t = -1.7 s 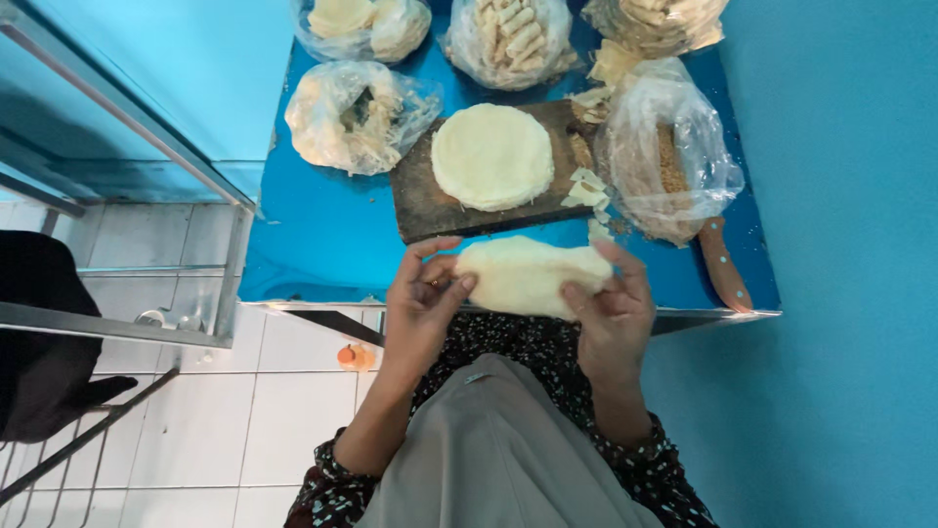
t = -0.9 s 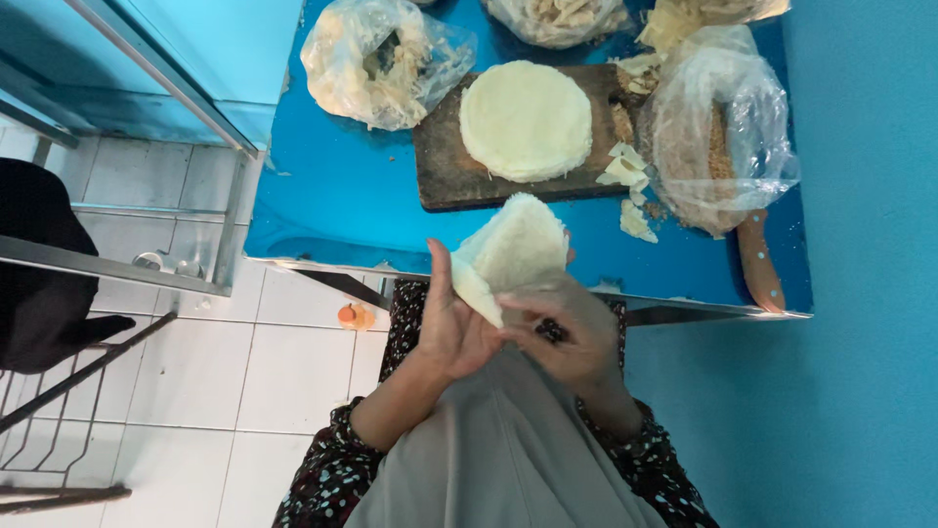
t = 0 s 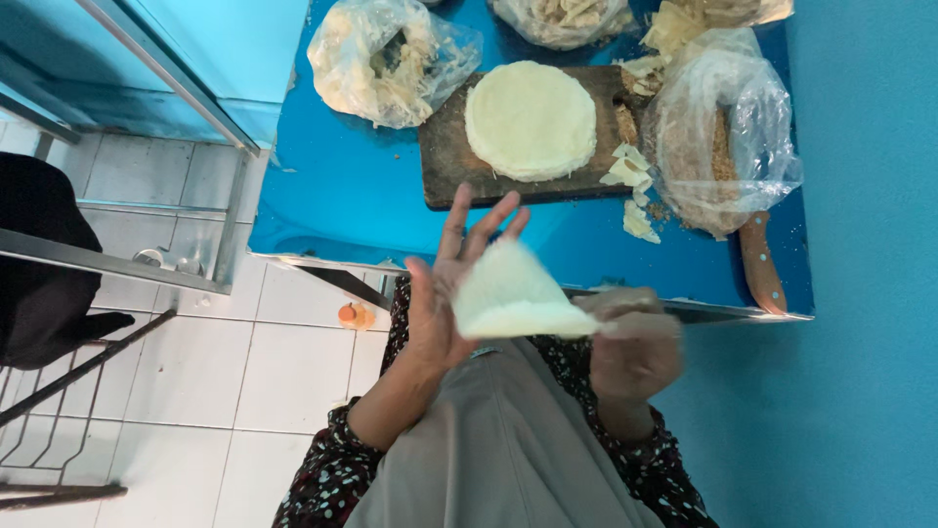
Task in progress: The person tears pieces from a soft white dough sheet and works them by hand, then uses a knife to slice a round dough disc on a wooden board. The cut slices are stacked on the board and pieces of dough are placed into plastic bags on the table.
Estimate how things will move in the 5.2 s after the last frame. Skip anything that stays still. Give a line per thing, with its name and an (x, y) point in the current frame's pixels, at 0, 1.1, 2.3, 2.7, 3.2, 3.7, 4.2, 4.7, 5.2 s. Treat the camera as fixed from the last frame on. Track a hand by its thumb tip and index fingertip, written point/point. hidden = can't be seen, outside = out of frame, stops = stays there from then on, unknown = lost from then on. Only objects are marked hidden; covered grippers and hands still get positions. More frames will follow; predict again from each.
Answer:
thin white dough sheet with small holes: (513, 298) (549, 273) (520, 264) (504, 266) (506, 266) (506, 266) (505, 263) (511, 263) (512, 282)
left hand: (414, 268)/(476, 194) (500, 292)/(522, 257) (494, 274)/(500, 227) (497, 279)/(411, 201) (521, 319)/(509, 290) (501, 303)/(497, 290) (505, 307)/(501, 294) (524, 314)/(506, 304) (500, 305)/(475, 286)
right hand: (600, 330)/(609, 320) (591, 182)/(597, 162) (554, 277)/(555, 269) (538, 296)/(539, 278) (536, 303)/(540, 286) (529, 302)/(542, 276) (527, 305)/(541, 284) (531, 302)/(546, 280) (551, 305)/(570, 275)

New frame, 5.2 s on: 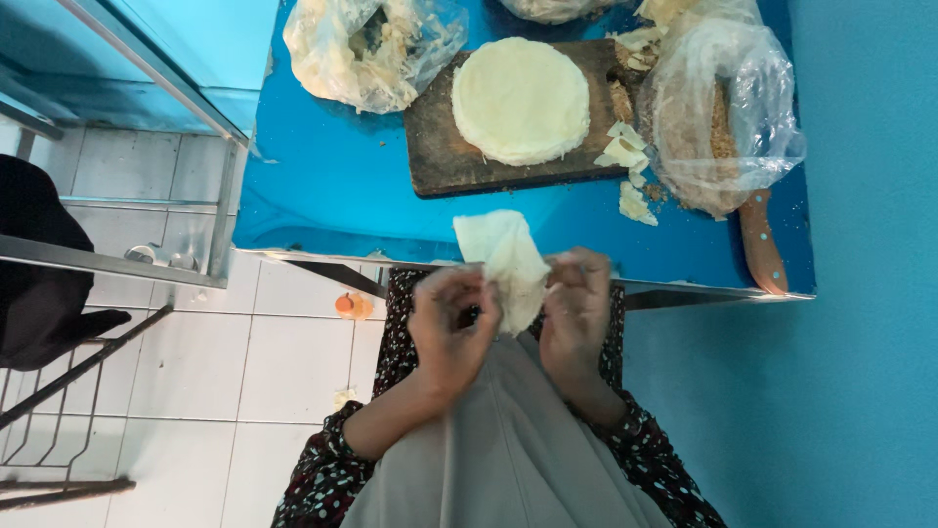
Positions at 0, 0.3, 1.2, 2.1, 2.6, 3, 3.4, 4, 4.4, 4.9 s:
thin white dough sheet with small holes: (506, 267) (513, 286) (505, 315) (242, 188) (291, 199) (293, 164) (351, 57) (504, 30) outside outside
thin round white dough sheet: hidden hidden hidden (695, 31) (516, 86) (521, 85) (523, 89) (550, 49) (527, 65) (514, 65)
left hand: (494, 292)/(468, 273) (470, 278)/(440, 243) (470, 295)/(444, 254) (197, 156)/(183, 132) (255, 174)/(238, 157) (258, 133)/(244, 109) (333, 26)/outside outside outside outside
right hand: (547, 289)/(566, 258) (553, 276)/(558, 244) (554, 285)/(512, 266) outside (557, 141)/(532, 121) (590, 88)/(595, 54) (571, 82)/(578, 59) (584, 43)/(588, 2) (494, 135)/(510, 112) (483, 131)/(496, 120)

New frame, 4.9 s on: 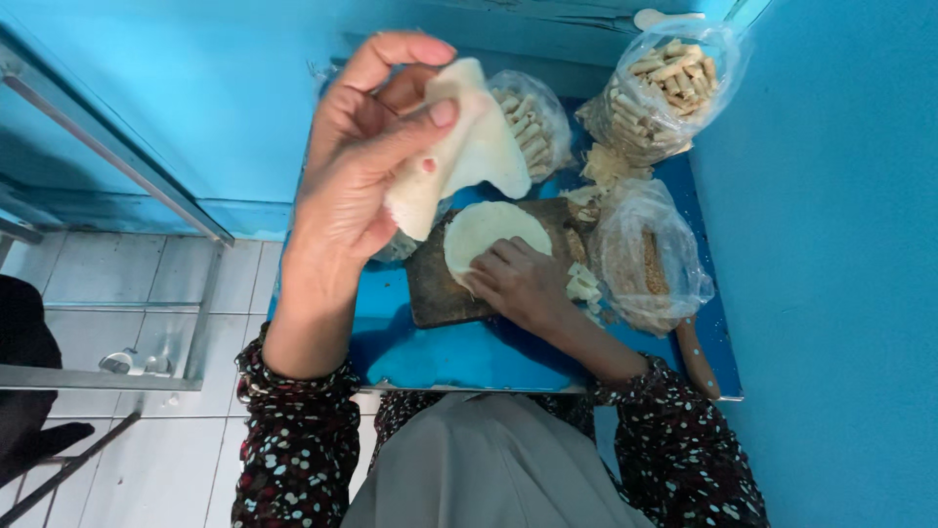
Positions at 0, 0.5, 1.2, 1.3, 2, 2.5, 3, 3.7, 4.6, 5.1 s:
thin white dough sheet with small holes: (457, 147) (518, 238) (446, 206) (437, 205) (497, 245) (498, 245) (497, 246) (502, 248) (275, 426) (299, 412)
thin round white dough sheet: (495, 246) (501, 254) (512, 268) (512, 268) hidden hidden hidden hidden (502, 255) (502, 258)
left hand: (449, 121)/(438, 60) (533, 186)/(547, 153) (398, 159)/(395, 122) (384, 176)/(381, 134) (480, 204)/(478, 178) (469, 211)/(467, 186) (469, 219)/(467, 191) (483, 216)/(478, 197) (242, 412)/(231, 393) (279, 389)/(268, 366)
right hand: (470, 281)/(480, 272) (618, 236)/(554, 200) (512, 199)/(507, 146) (496, 200)/(491, 143) (515, 217)/(509, 185) (525, 219)/(527, 184) (500, 290)/(500, 275) (513, 283)/(517, 277) (522, 235)/(530, 225) (530, 221)/(540, 216)

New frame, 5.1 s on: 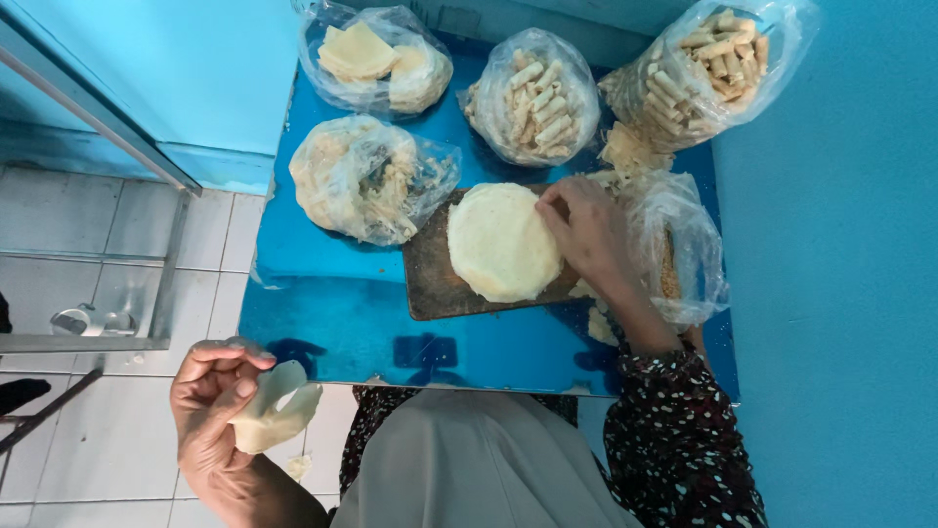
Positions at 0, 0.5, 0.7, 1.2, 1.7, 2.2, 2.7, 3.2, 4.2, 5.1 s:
thin white dough sheet with small holes: (274, 408) (289, 403) (322, 382) (459, 287) (528, 241) (504, 229) (499, 237) (503, 237) stops
knife with wooden handle: (693, 333) (693, 333) (693, 333) (693, 333) (693, 333) (693, 333) (693, 333) (693, 333) (690, 340) (553, 283)
left hand: (251, 383)/(239, 356) (280, 373)/(269, 347) (342, 347)/(340, 314) (456, 230)/(469, 196) (479, 225)/(477, 216) (476, 194)/(473, 189) (461, 210)/(463, 188) (455, 220)/(458, 195) (455, 262)/(510, 211) (430, 223)/(489, 111)
right hand: (541, 207)/(551, 202) (543, 201)/(550, 188) (517, 241)/(517, 196) (495, 261)/(484, 245) (551, 212)/(542, 196) (519, 190)/(519, 173) (533, 271)/(537, 256) (539, 288)/(538, 278) (664, 376)/(710, 344) (563, 336)/(576, 294)

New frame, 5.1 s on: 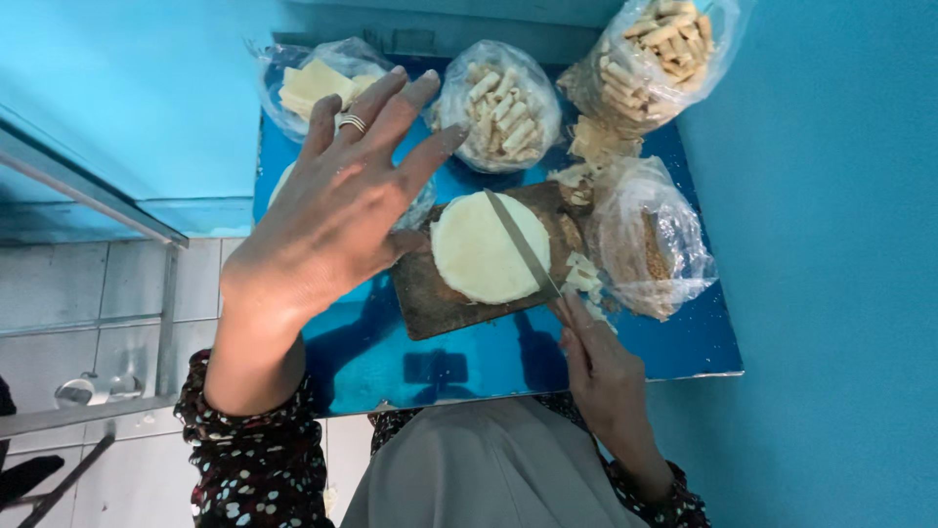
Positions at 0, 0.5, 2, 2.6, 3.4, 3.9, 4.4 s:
knife with wooden handle: (545, 282) (526, 288) (518, 301) (526, 293) (519, 294) (528, 282) (521, 294)
left hand: (415, 243)/(454, 127) (437, 240)/(491, 158) (470, 299)/(512, 224) (469, 297)/(510, 225) (468, 299)/(513, 223) (442, 197)/(474, 144) (448, 240)/(492, 200)
right hand: (564, 331)/(569, 288) (541, 328)/(543, 285) (536, 342)/(538, 292) (541, 336)/(546, 285) (528, 332)/(531, 287) (547, 327)/(553, 282) (538, 332)/(541, 285)

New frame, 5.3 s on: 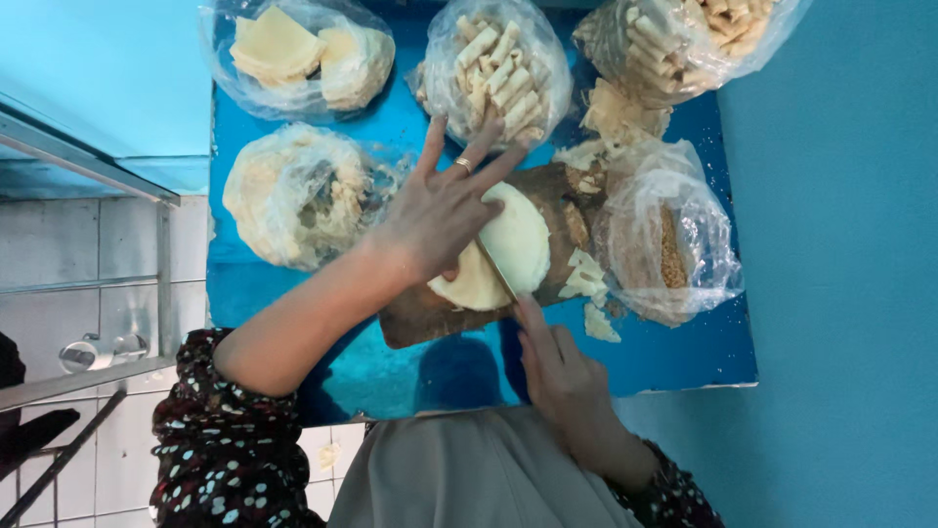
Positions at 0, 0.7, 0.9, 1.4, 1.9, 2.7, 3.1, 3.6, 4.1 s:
knife with wooden handle: (510, 290) (525, 312) (518, 300) (527, 313) (530, 320) (523, 303) (598, 373) (642, 274) (623, 264)
left hand: (442, 275)/(491, 211) (444, 269)/(491, 211) (447, 271)/(487, 212) (453, 271)/(501, 213) (450, 277)/(494, 218) (449, 275)/(498, 214) (445, 268)/(490, 189) (457, 248)/(430, 192) (456, 249)/(444, 217)
right hand: (522, 342)/(523, 296) (542, 368)/(543, 324) (534, 359)/(535, 316) (540, 364)/(542, 322) (544, 372)/(547, 330) (541, 360)/(542, 319) (646, 432)/(642, 396) (652, 323)/(677, 285) (626, 315)/(659, 276)

